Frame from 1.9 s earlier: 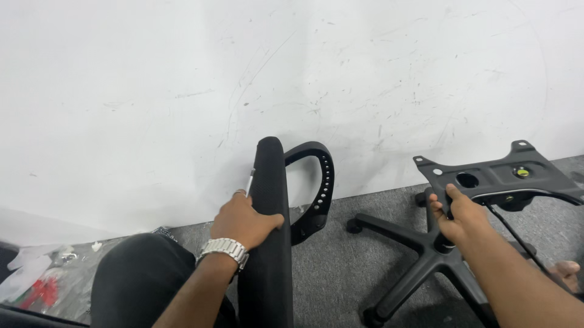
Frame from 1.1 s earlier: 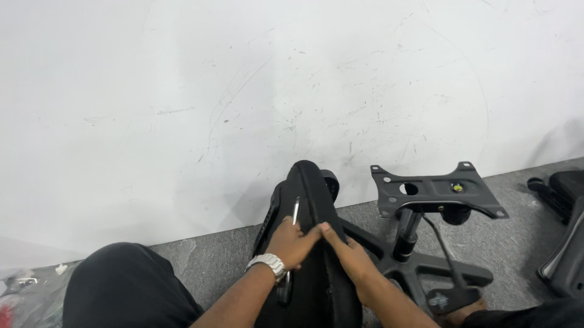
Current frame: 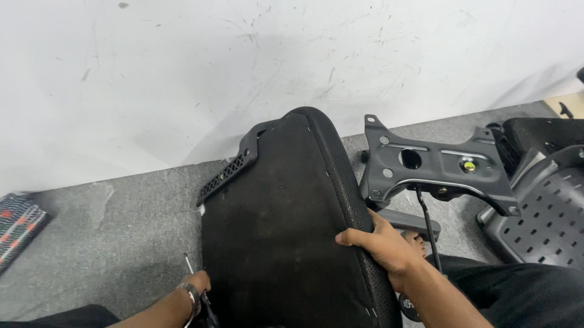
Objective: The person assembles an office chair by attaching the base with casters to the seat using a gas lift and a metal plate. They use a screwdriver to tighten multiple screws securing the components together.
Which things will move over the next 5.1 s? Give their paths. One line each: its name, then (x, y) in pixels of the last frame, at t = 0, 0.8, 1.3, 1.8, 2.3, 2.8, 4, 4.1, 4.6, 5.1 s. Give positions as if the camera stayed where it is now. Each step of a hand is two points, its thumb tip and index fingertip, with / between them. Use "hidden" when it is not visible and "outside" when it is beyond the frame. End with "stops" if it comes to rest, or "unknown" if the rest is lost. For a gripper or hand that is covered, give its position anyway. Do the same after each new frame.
black chair seat with armrests: (287, 232) (280, 226) (235, 237) (233, 234) (235, 238) (245, 235) stops
wheeled chair base with gas lift and metal plate: (401, 193) (401, 193) (401, 193) (401, 193) (401, 193) (401, 193) (428, 192) (425, 191) (389, 192) (432, 197)
black-handled screwdriver: (198, 287) (178, 298) (82, 302) (79, 311) (114, 281) (127, 273) (376, 200) (377, 199) (371, 190) (376, 201)
left hand: (211, 287)/(209, 288) (189, 312)/(187, 312) (96, 289)/(88, 288) (90, 308)/(79, 315) (121, 271)/(111, 271) (109, 252)/(129, 238) (406, 166)/(402, 174) (404, 164)/(399, 173) (401, 154)/(400, 171) (399, 157)/(404, 175)
right hand: (340, 236)/(354, 222) (351, 209)/(359, 204) (329, 235)/(329, 220) (318, 229)/(324, 218) (321, 233)/(336, 215) (382, 203)/(373, 193) (425, 200)/(390, 211) (415, 196)/(384, 208) (388, 189)/(374, 189) (442, 171)/(426, 172)

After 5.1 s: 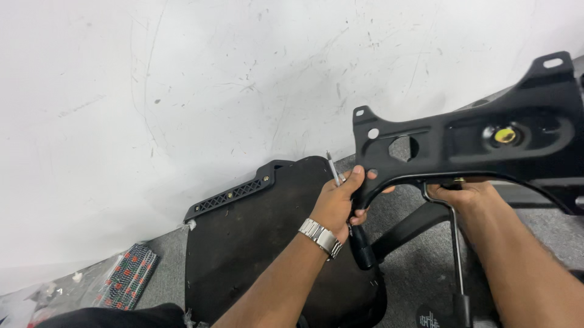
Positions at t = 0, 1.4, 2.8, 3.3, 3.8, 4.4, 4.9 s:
wheeled chair base with gas lift and metal plate: (447, 187) (367, 169) (214, 206) (214, 204) (246, 200) (239, 209) (232, 208)
black-handled screwdriver: (349, 211) (235, 293) outside outside outside hidden hidden
left hand: (360, 166)/(371, 180) (251, 257)/(253, 261) outside/(37, 287) outside/(62, 280) (186, 274)/(193, 264) (236, 251)/(242, 237) (243, 223)/(248, 216)
right hand: (455, 155)/(440, 161) (333, 171)/(347, 165) (255, 204)/(246, 193) (246, 209)/(240, 196) (253, 216)/(253, 194) (245, 221)/(254, 188) (232, 241)/(248, 185)

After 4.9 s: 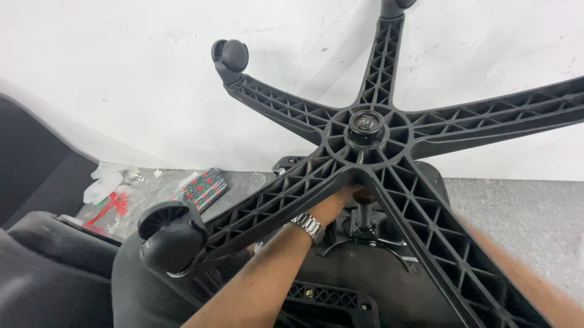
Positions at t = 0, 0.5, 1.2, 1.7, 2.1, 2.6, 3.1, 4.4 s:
wheeled chair base with gas lift and metal plate: (365, 169) (374, 174) (383, 182) (368, 175) (359, 167) (357, 173) (354, 171) (351, 173)
black-handled screwdriver: hidden hidden (300, 255) (295, 272) (309, 273) (315, 265) (317, 261) (320, 262)
left hand: (359, 186)/(360, 183) (366, 167)/(354, 167) (327, 225)/(317, 213) (302, 247)/(306, 244) (307, 256)/(313, 254) (311, 251)/(306, 243) (313, 248)/(315, 245) (319, 244)/(320, 241)
right hand: (380, 198)/(402, 155) (423, 288)/(471, 190) (491, 253)/(504, 181) (429, 220)/(434, 216) (418, 227)/(427, 222) (399, 226)/(400, 220) (401, 225)/(402, 217) (392, 221)/(399, 219)

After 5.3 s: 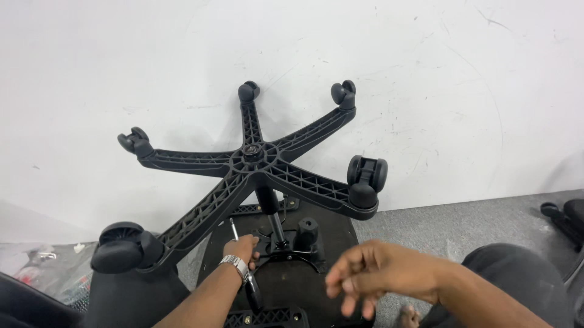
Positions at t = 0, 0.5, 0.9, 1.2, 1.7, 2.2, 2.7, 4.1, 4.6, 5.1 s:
black chair seat with armrests: (281, 266) (281, 266) (281, 266) (281, 266) (281, 266) (281, 266) (276, 265) (284, 218) stops
wheeled chair base with gas lift and metal plate: (265, 191) (262, 183) (262, 183) (262, 183) (262, 183) (257, 187) (252, 182) (239, 169) (244, 171) (242, 161)
black-handled screwdriver: (245, 264) (256, 237) (260, 224) (250, 213) (236, 202) (197, 168) (216, 170) (235, 159) (254, 171) (256, 160)
left hand: (255, 238)/(256, 242) (274, 209)/(273, 213) (274, 209)/(273, 220) (264, 180)/(268, 189) (247, 160)/(251, 167) (231, 179)/(206, 178) (229, 191)/(210, 189) (238, 170)/(228, 151) (264, 174)/(255, 165) (257, 157)/(252, 156)
right hand: (347, 285)/(334, 285) (335, 201)/(336, 205) (304, 184)/(316, 195) (300, 173)/(304, 169) (275, 178)/(285, 175) (320, 185)/(318, 194) (340, 251)/(336, 265) (269, 192)/(270, 189) (277, 193)/(283, 185) (272, 176)/(266, 158)

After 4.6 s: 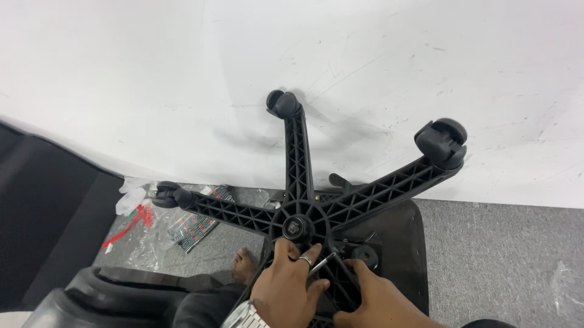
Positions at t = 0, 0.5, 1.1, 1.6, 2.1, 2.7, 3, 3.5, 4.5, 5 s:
wheeled chair base with gas lift and metal plate: (306, 232) (302, 230) (302, 243) (298, 246) (300, 250) (306, 243) (301, 251) (305, 263) (316, 264) (316, 264)
black-handled screwdriver: (315, 269) (317, 257) outside outside outside outside outside outside outside outside
left hand: (326, 286)/(318, 247) (318, 260)/(314, 237) outside/(276, 305) outside outside/(314, 320) outside outside outside outside outside
right hand: (341, 316)/(355, 267) (335, 305)/(335, 237) outside/(333, 251) outside/(341, 258) outside/(340, 270) outside/(340, 290) outside/(340, 321) outside outside outside

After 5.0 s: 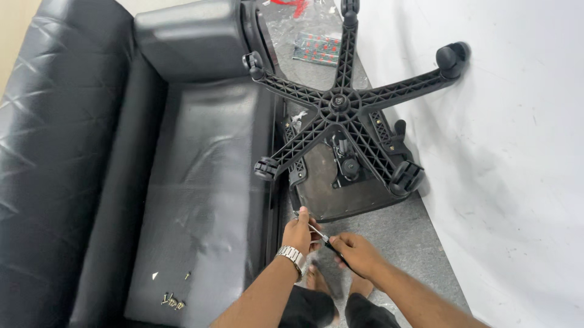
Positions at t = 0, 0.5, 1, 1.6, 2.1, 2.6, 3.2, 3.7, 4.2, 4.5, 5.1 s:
wheeled chair base with gas lift and metal plate: (340, 118) (340, 118) (340, 118) (338, 126) (338, 123) (339, 127) (342, 133) (340, 132) (343, 131) (342, 133) (339, 134)
black-handled screwdriver: (328, 242) (328, 223) (333, 218) (326, 200) (329, 202) (335, 197) (341, 188) (342, 185) (345, 185) stops
left hand: (303, 208)/(314, 224) (304, 199)/(313, 208) (301, 202)/(314, 205) (329, 207)/(323, 192) (329, 204)/(326, 193) (329, 203)/(326, 192) (327, 206)/(324, 191) (326, 207)/(323, 188) (327, 205)/(324, 189) stops
right hand: (331, 239)/(330, 251) (327, 227)/(332, 228) (330, 222)/(338, 220) (330, 206)/(335, 199) (334, 207)/(338, 201) (341, 203)/(348, 194) (345, 191)/(357, 174) (341, 186)/(352, 171) (343, 188)/(354, 171) stops

